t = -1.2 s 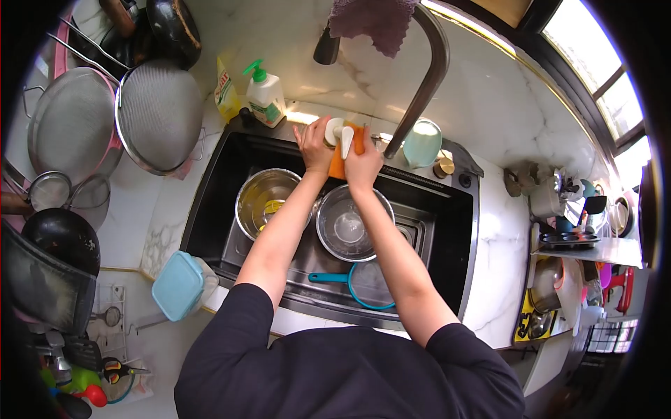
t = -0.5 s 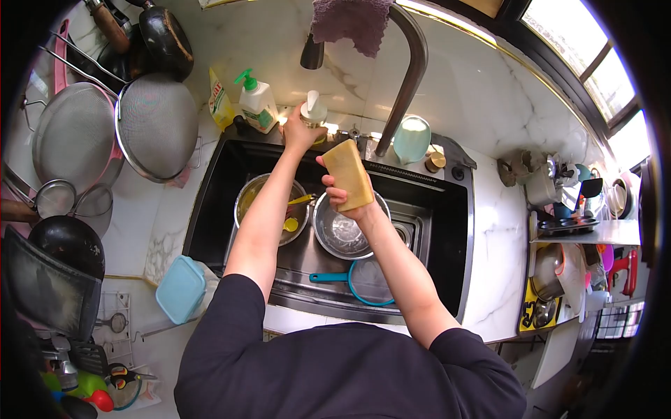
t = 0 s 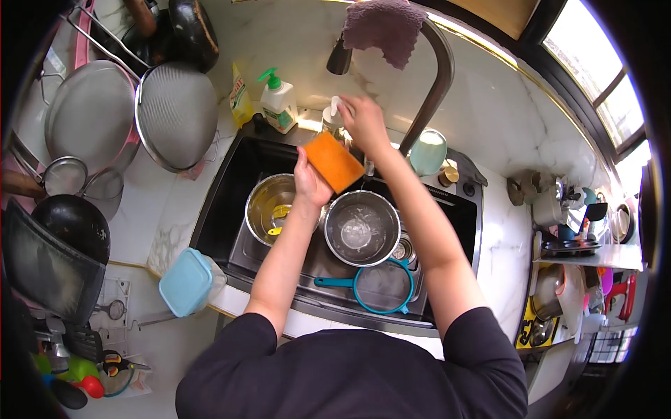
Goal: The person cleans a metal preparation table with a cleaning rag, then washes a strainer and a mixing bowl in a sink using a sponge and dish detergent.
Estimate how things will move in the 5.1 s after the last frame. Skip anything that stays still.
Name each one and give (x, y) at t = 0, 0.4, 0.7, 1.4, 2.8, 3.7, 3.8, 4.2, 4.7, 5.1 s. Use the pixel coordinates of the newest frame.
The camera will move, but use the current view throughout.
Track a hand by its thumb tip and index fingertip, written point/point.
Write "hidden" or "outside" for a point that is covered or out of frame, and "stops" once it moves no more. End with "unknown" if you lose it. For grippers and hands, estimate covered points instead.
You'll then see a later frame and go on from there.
orange and yellow sponge: (334, 161) (338, 139) (338, 142) (333, 146) (364, 237) (417, 259) (412, 263) (409, 266) (419, 263) (411, 271)
stainless steel mixing bowl: (362, 228) (362, 228) (362, 228) (362, 228) (362, 228) (362, 228) (363, 228) (368, 230) (386, 237) (398, 239)
left hand: (300, 146)/(330, 137) (302, 122)/(328, 113) (305, 122)/(334, 114) (301, 125)/(330, 121) (364, 218)/(370, 220) (341, 249)/(333, 242) (345, 253)/(347, 254) (344, 252)/(344, 237) (349, 250)/(349, 219) (357, 243)/(360, 221)
right hand: (341, 110)/(343, 100) (335, 105)/(331, 105) (331, 105)/(332, 105) (331, 106)/(331, 106) (376, 222)/(362, 219) (420, 244)/(414, 253) (416, 247)/(410, 255) (409, 252)/(402, 258) (418, 254)/(413, 253) (414, 255)/(411, 255)

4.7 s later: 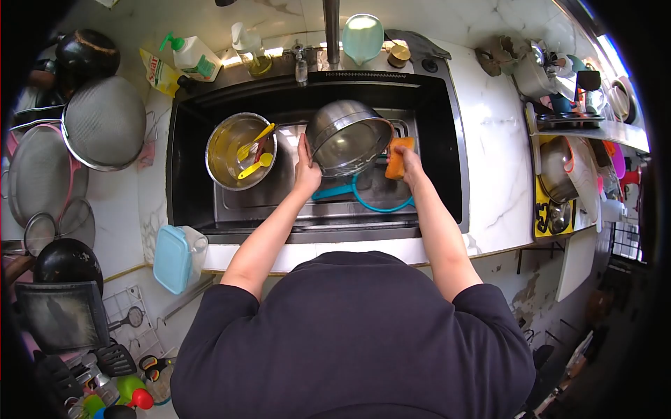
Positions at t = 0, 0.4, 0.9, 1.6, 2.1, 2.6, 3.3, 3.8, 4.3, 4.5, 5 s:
orange and yellow sponge: (399, 157) (394, 168) (353, 153) (334, 168) (316, 186) (315, 183) (315, 179) (319, 154) (329, 166) (333, 172) (316, 176)
stainless steel mixing bowl: (347, 138) (355, 136) (335, 150) (334, 149) (326, 145) (334, 149) (332, 153) (344, 138) (329, 140) (331, 148) (331, 147)
left hand: (313, 164)/(300, 133) (314, 154)/(305, 130) (302, 153)/(296, 142) (303, 148)/(302, 130) (293, 150)/(294, 130) (302, 149)/(304, 131) (297, 148)/(297, 132) (328, 180)/(317, 164) (307, 147)/(300, 126) (299, 150)/(299, 125) (296, 150)/(296, 128)
right hand: (395, 147)/(390, 148) (391, 150)/(389, 152) (350, 162)/(352, 144) (327, 171)/(322, 162) (312, 170)/(309, 175) (306, 165)/(299, 169) (307, 183)/(312, 166) (314, 144)/(317, 143) (307, 151)/(298, 158) (333, 169)/(332, 160) (321, 176)/(315, 162)

